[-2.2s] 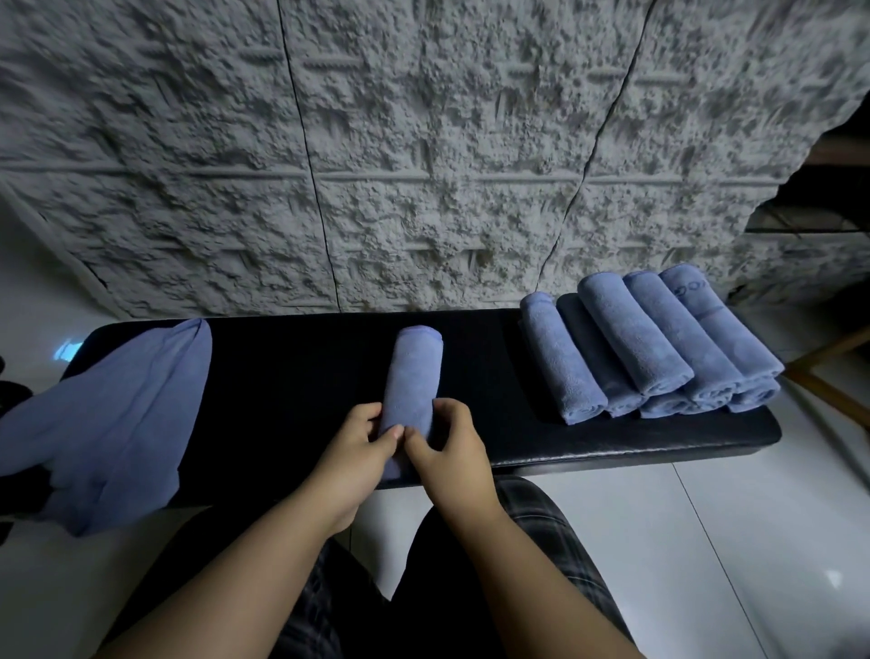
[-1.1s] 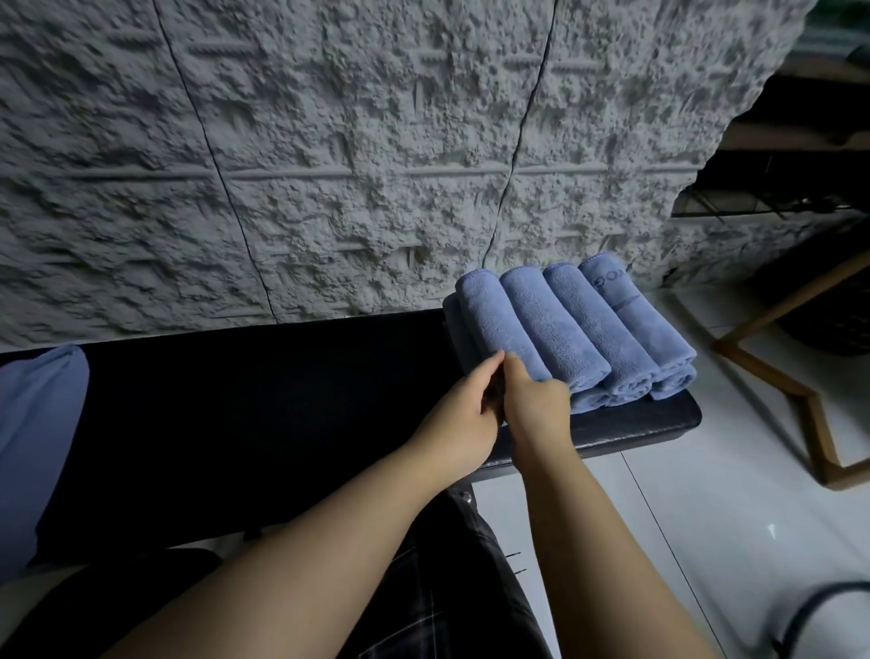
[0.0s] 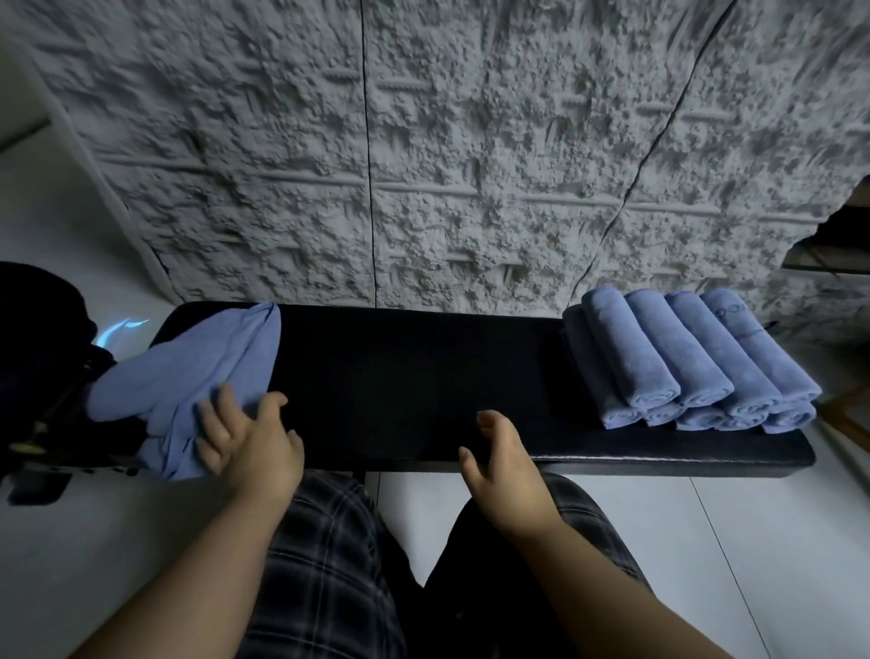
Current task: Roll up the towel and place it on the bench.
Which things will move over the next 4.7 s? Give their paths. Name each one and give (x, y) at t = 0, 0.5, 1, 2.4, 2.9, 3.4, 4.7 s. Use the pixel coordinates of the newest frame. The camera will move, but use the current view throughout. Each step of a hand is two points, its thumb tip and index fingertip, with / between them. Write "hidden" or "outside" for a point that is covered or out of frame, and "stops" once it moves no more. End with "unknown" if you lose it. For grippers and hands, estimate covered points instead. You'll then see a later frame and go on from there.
blue microfiber towel: (197, 380) (215, 382) (377, 402) (438, 441) (391, 429) (406, 410) (444, 470)
left hand: (290, 439)/(280, 409) (268, 417)/(273, 429) (435, 441)/(459, 434) (323, 378)/(321, 383) (250, 377)/(254, 378) (377, 340)/(376, 310) (418, 460)/(459, 398)
right hand: (460, 444)/(479, 405) (461, 453)/(472, 418) (456, 442)/(451, 437) (524, 396)/(528, 404) (499, 401)/(501, 442) (377, 463)/(398, 438) (460, 406)/(429, 363)

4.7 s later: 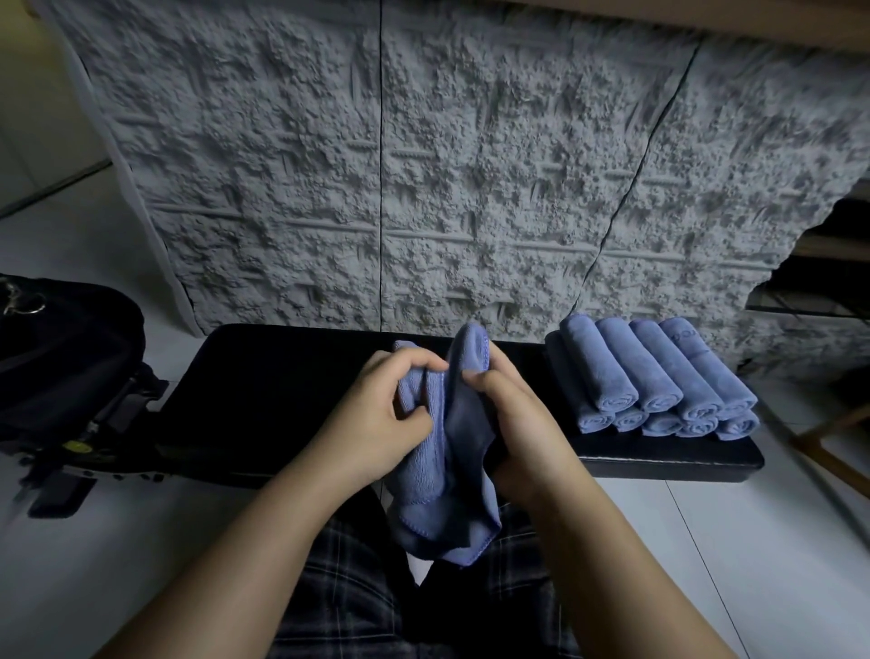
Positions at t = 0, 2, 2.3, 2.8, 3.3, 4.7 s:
blue microfiber towel: (443, 455) (382, 475) (375, 469) (403, 456) (386, 425) (406, 458)
left hand: (427, 413)/(456, 368) (425, 402)/(427, 388) (412, 378)/(405, 368) (429, 371)/(425, 366) (337, 303)/(333, 306) (433, 357)/(435, 364)
right hand: (456, 379)/(435, 349) (398, 423)/(403, 437) (440, 400)/(451, 414) (414, 340)/(434, 359) (445, 365)/(472, 397) (434, 371)/(461, 381)

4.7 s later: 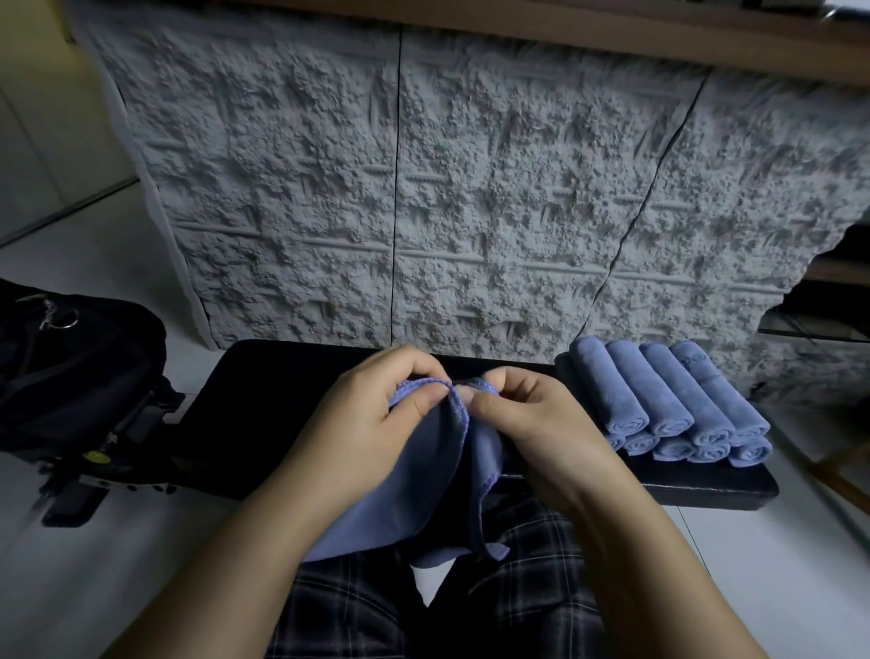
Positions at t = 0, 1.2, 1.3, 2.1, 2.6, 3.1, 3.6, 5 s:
blue microfiber towel: (421, 478) (444, 476) (449, 475) (451, 423) (455, 411) (451, 403) (471, 406) (456, 501)
left hand: (449, 381)/(450, 387) (441, 375)/(428, 383) (440, 373)/(427, 378) (392, 365)/(359, 350) (343, 316)/(328, 281) (299, 303)/(291, 297) (322, 320)/(316, 318) (470, 371)/(470, 371)
right hand: (449, 395)/(476, 404) (458, 382)/(444, 351) (449, 382)/(443, 347) (596, 320)/(584, 296) (647, 342)/(631, 324) (661, 314)/(638, 293) (679, 318)/(667, 335) (478, 373)/(455, 358)

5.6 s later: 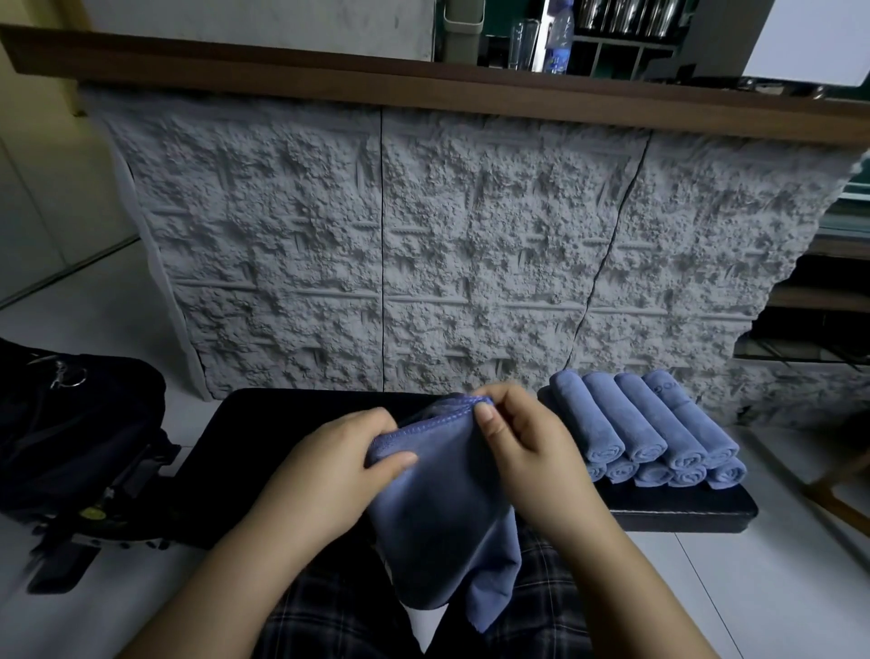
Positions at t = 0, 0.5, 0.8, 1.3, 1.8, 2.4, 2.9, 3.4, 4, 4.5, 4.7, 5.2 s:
blue microfiber towel: (442, 505) (429, 447) (413, 413) (424, 449) (428, 447) (428, 455) (428, 449) (429, 450) (430, 444) stops
left hand: (415, 455)/(386, 458) (367, 363)/(342, 365) (356, 346)/(360, 342) (383, 383)/(393, 347) (389, 369)/(389, 369) (416, 473)/(415, 436) (395, 530)/(426, 488) (386, 553)/(414, 486) (378, 543)/(417, 475) (389, 522)/(403, 498) (384, 498)/(392, 490) (380, 489)/(377, 485)
right hand: (472, 403)/(462, 413) (507, 346)/(497, 348) (502, 331)/(497, 334) (502, 364)/(505, 384) (480, 382)/(476, 385) (450, 462)/(445, 428) (440, 520)/(436, 496) (447, 569)/(434, 503) (453, 517)/(437, 460) (462, 509)/(454, 504) (465, 499)/(461, 495) (471, 486)/(472, 487)

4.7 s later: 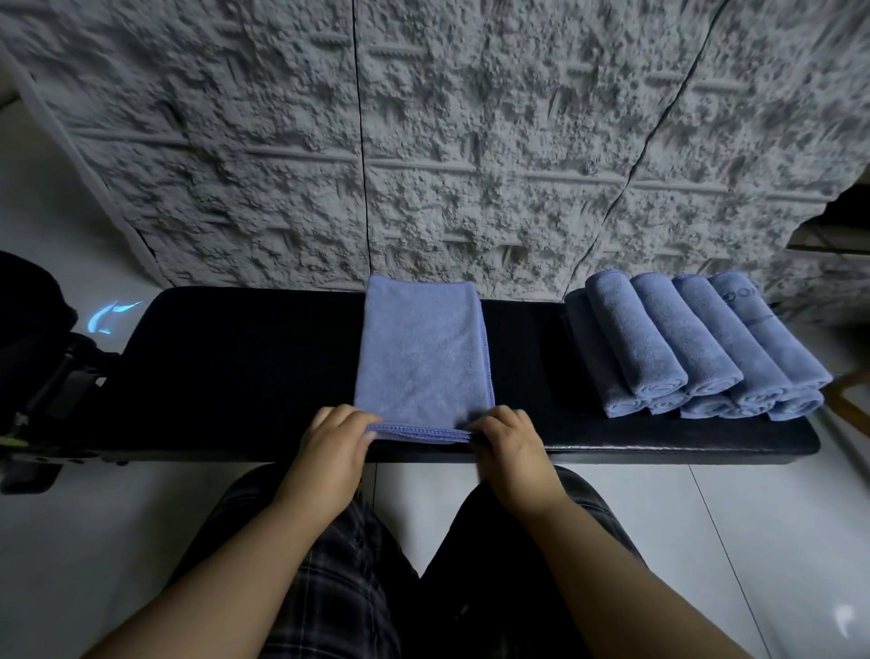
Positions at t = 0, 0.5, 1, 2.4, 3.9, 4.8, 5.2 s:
blue microfiber towel: (424, 360) (423, 361) (423, 361) (426, 368) (427, 377) (427, 370) (427, 385)
left hand: (367, 436)/(377, 425) (361, 425)/(356, 422) (373, 447)/(378, 432) (361, 412)/(362, 414) (361, 408)/(359, 399) (372, 412)/(382, 383) (369, 411)/(371, 392)
right hand: (469, 437)/(465, 429) (477, 419)/(478, 417) (486, 443)/(467, 427) (495, 409)/(492, 418) (480, 411)/(479, 408) (475, 415)/(469, 393) (484, 409)/(477, 403)

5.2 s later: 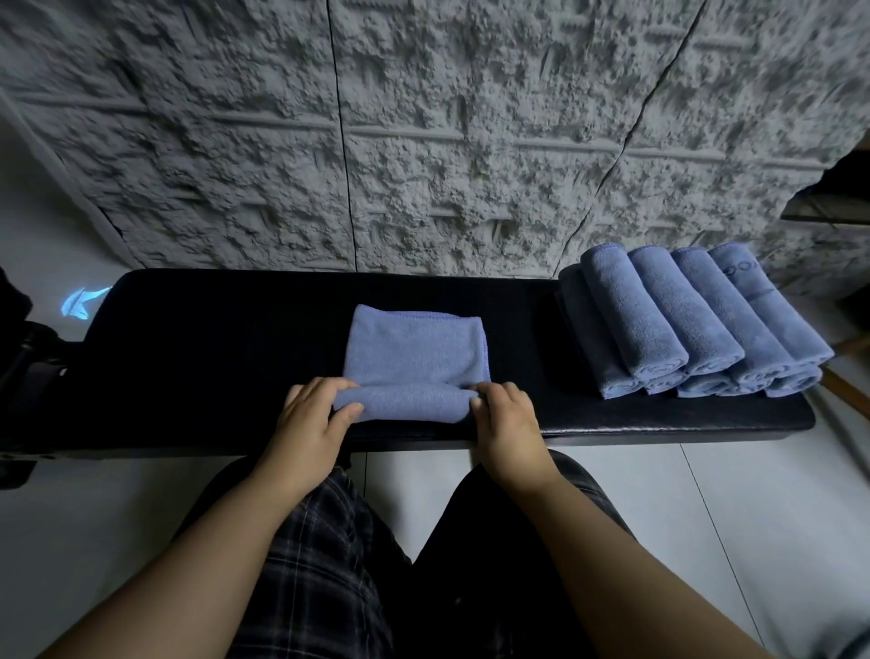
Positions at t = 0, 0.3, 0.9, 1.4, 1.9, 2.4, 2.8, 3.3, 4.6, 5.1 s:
blue microfiber towel: (415, 371) (414, 377) (416, 371) (417, 382) (420, 396) (416, 383) (411, 383) (427, 391) (489, 355) (544, 340)
left hand: (354, 400)/(355, 379) (354, 391)/(348, 383) (371, 423)/(380, 385) (362, 394)/(360, 369) (348, 402)/(375, 403) (372, 405)/(379, 372) (374, 370)/(385, 359) (419, 422)/(432, 363) (437, 435)/(477, 385) (510, 430)/(554, 368)
right hand: (475, 394)/(469, 388) (485, 388)/(483, 395) (468, 422)/(464, 382) (468, 399)/(471, 378) (480, 382)/(484, 388) (455, 411)/(463, 376) (441, 399)/(460, 370) (455, 389)/(459, 377) (486, 400)/(493, 368) (533, 387)/(563, 374)

